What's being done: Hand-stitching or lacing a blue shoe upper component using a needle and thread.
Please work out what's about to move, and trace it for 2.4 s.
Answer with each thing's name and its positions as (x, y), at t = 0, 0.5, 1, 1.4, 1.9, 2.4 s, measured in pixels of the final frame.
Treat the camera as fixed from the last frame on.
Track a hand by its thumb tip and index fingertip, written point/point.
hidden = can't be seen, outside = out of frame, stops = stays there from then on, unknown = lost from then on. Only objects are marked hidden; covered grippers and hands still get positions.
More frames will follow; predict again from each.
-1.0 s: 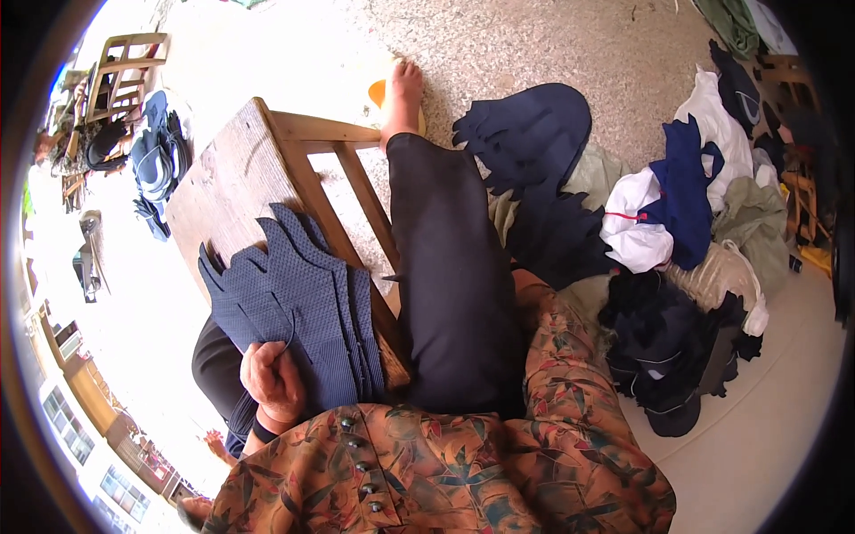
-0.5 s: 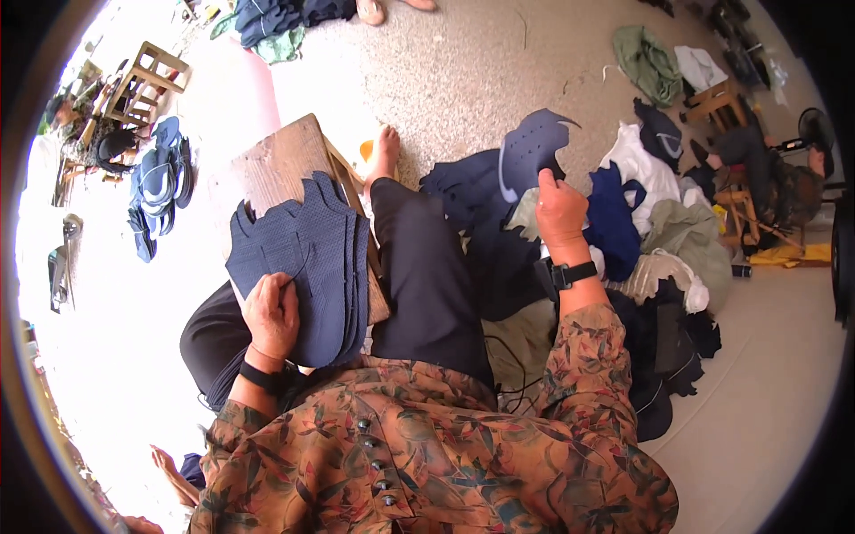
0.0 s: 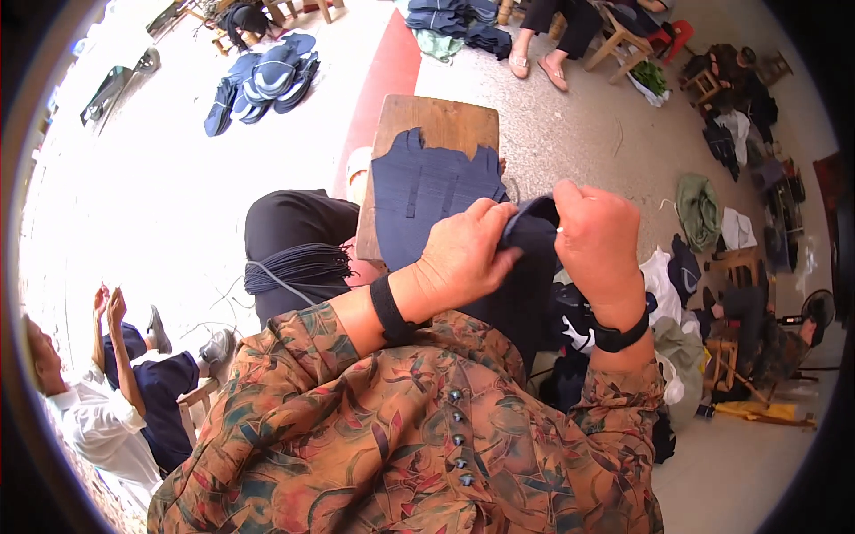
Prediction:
navy blue shoe upper: (526, 260) (426, 188) (413, 185) (430, 212) (423, 195) (423, 195)
white lacing needle: hidden (496, 206) (501, 226) (505, 240) (435, 232) (449, 227)
thin dark lace cord: hidden hidden hidden hidden (414, 205) (434, 220)
left hand: (516, 261)/(504, 207) (393, 207)/(396, 207) (377, 198)/(383, 189) (369, 201)/(361, 192) (393, 215)/(390, 213) (420, 234)/(422, 217)
right hand: (563, 206)/(565, 205) (482, 207)/(487, 197) (443, 221)/(445, 236) (476, 231)/(481, 235) (437, 212)/(422, 222) (425, 221)/(419, 223)

